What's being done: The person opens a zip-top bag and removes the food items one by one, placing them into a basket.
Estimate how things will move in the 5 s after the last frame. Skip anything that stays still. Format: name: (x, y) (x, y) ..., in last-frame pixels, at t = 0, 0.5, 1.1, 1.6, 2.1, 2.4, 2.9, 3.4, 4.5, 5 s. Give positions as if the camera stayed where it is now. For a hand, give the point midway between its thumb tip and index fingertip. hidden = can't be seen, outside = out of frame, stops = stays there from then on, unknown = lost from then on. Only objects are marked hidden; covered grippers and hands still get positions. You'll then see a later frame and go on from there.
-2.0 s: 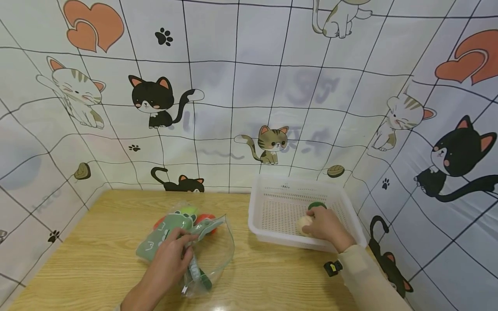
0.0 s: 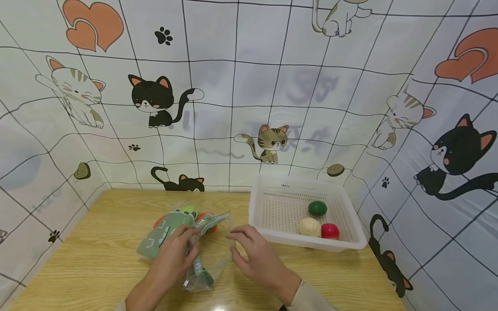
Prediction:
orange-red toy tomato: (206, 223) (206, 223) (205, 244) (208, 247) (213, 245) (215, 245) (219, 245) (226, 239) (243, 225) (258, 217)
right hand: (232, 244) (213, 241) (205, 245) (210, 248) (214, 245) (216, 246) (219, 245) (226, 241) (245, 227) (258, 218)

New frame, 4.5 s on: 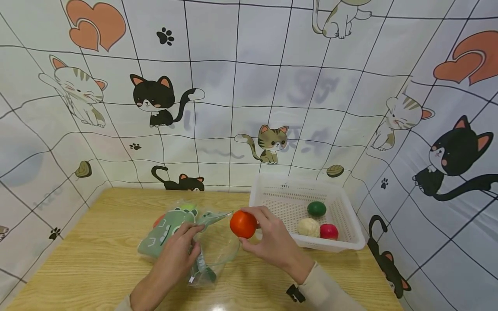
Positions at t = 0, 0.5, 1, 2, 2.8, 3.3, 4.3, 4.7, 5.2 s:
orange-red toy tomato: (243, 224) (257, 216) (272, 210) (282, 216) (280, 220) stops
green toy cucumber: (207, 271) (207, 271) (207, 271) (207, 271) (207, 271) (207, 271) (196, 274) (203, 261) (206, 253)
left hand: (204, 235) (204, 236) (201, 234) (194, 235) (195, 237) (199, 242) stops
right hand: (244, 226) (258, 218) (273, 211) (284, 217) (279, 210) (229, 248) (200, 279) (214, 268) (224, 257)

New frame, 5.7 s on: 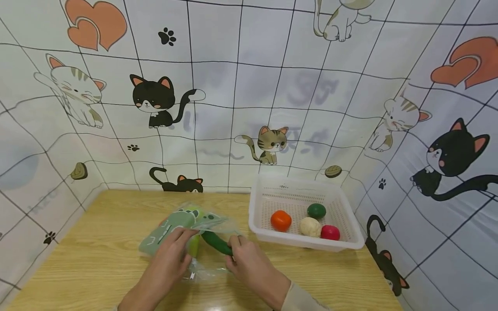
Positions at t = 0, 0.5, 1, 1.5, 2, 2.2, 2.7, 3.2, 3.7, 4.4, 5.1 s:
green toy cucumber: (220, 245) (229, 243) (235, 236) (242, 229) (266, 213) (272, 210) (281, 203) (280, 202) (273, 202) (266, 207) (267, 213)
right hand: (232, 253) (236, 250) (246, 240) (262, 229) (288, 212) (293, 210) (294, 205) (284, 202) (273, 204) (269, 215) (268, 212)

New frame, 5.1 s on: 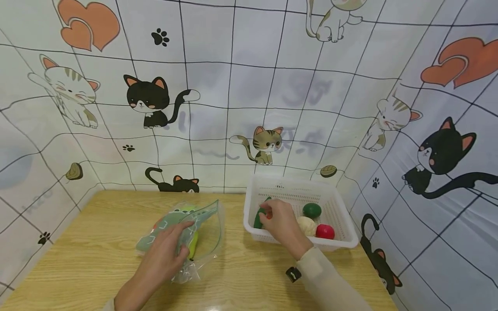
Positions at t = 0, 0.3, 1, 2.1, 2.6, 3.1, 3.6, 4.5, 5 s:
light green toy pear: (192, 244) (192, 244) (192, 244) (192, 246) (193, 246) (197, 247) (199, 250) (203, 247) (208, 238)
right hand: (263, 211) (259, 211) (213, 239) (199, 244) (195, 243) (197, 245) (199, 252) (203, 249) (207, 240)

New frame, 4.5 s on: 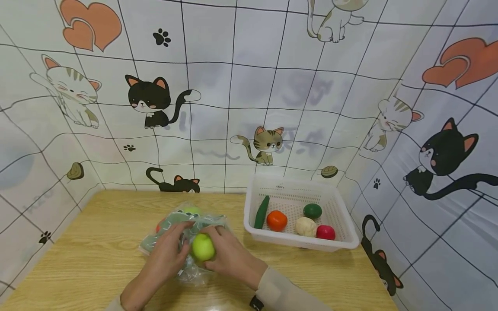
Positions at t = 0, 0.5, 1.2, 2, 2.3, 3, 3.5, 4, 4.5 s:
light green toy pear: (203, 247) (209, 238) (228, 224) (267, 204) (278, 203) (287, 193) (288, 200) (288, 206) (286, 209)
right hand: (203, 249) (207, 240) (229, 226) (271, 206) (282, 204) (294, 197) (295, 205) (294, 205) (291, 200)

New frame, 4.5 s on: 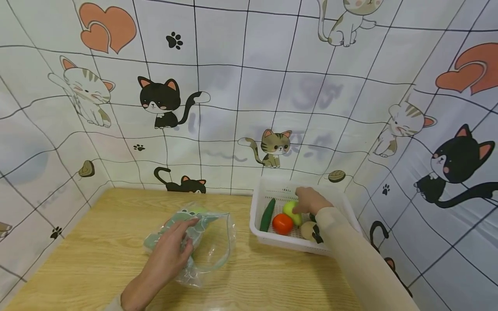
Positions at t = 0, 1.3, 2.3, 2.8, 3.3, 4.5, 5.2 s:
right hand: (298, 203) (272, 207) (211, 249) (199, 255) (198, 261) (197, 262) (208, 256)

